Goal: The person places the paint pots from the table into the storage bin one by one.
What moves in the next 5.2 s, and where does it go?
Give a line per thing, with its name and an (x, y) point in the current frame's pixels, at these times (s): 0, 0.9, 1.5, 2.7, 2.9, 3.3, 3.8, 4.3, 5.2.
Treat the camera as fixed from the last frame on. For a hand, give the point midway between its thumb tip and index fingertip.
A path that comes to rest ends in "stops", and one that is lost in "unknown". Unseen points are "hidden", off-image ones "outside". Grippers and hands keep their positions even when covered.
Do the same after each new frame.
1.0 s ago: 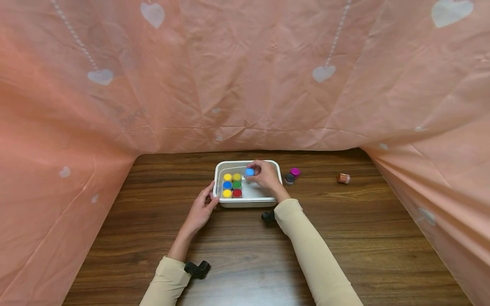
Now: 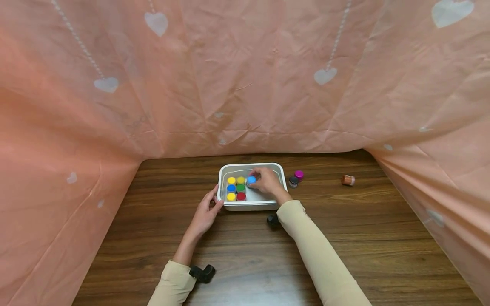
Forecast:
black paint pot: (294, 181) (294, 181) (294, 181) (294, 181) (294, 181) (294, 181) (294, 182) (294, 183) (297, 168)
right hand: (253, 181) (253, 180) (255, 179) (292, 171) (297, 174) (297, 179) (296, 182) (297, 183) (299, 166)

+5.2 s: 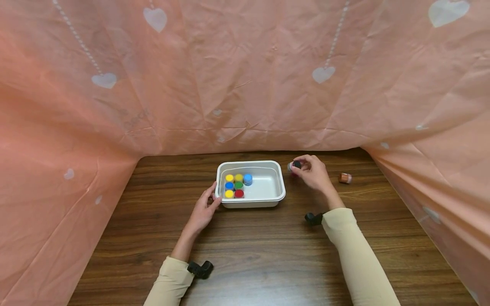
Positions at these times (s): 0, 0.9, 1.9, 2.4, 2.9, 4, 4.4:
black paint pot: (295, 166) (286, 158) (258, 171) (253, 176) (249, 179) (249, 184) (249, 184)
right hand: (297, 164) (288, 156) (260, 169) (255, 175) (253, 178) (252, 185) (252, 186)

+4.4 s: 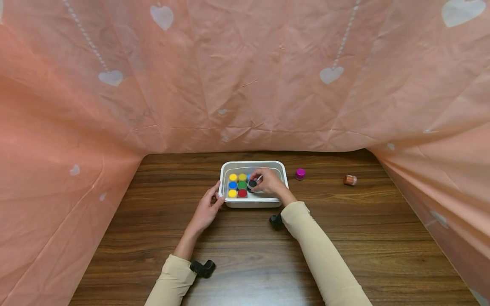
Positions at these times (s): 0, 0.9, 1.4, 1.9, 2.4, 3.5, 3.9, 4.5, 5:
magenta paint pot: (300, 173) (300, 173) (300, 173) (300, 173) (300, 173) (303, 172) (300, 166) (293, 165) (281, 167)
right hand: (255, 186) (256, 187) (264, 175) (295, 160) (302, 169) (304, 172) (300, 165) (295, 165) (286, 167)

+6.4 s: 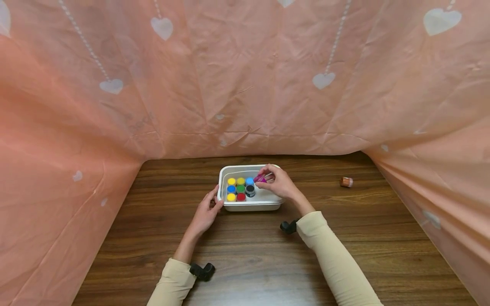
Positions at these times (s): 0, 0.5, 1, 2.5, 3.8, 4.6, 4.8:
magenta paint pot: (260, 179) (254, 185) (254, 189) (251, 195) stops
right hand: (262, 180) (258, 186) (256, 191) (256, 197) (256, 198) (272, 181) (287, 176)

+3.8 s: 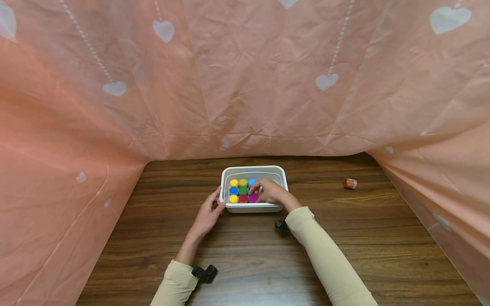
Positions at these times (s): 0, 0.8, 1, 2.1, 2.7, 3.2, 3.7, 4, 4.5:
brown paint pot: (350, 184) (350, 184) (350, 184) (349, 183) (347, 183) (336, 177) (318, 170) (307, 168) (290, 168)
right hand: (258, 200) (274, 183) (289, 177) (354, 183) (352, 181) (341, 175) (324, 168) (314, 166) (297, 166)

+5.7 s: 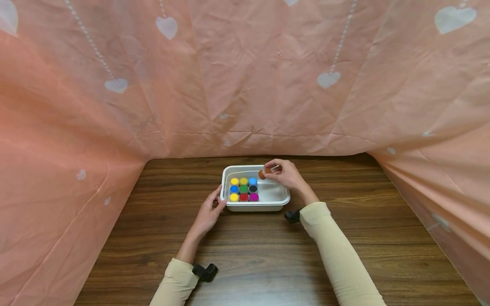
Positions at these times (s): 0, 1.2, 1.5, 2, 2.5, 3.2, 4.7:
right hand: (269, 171) (265, 179) (264, 180) (264, 181) (264, 183) (272, 177) (289, 182)

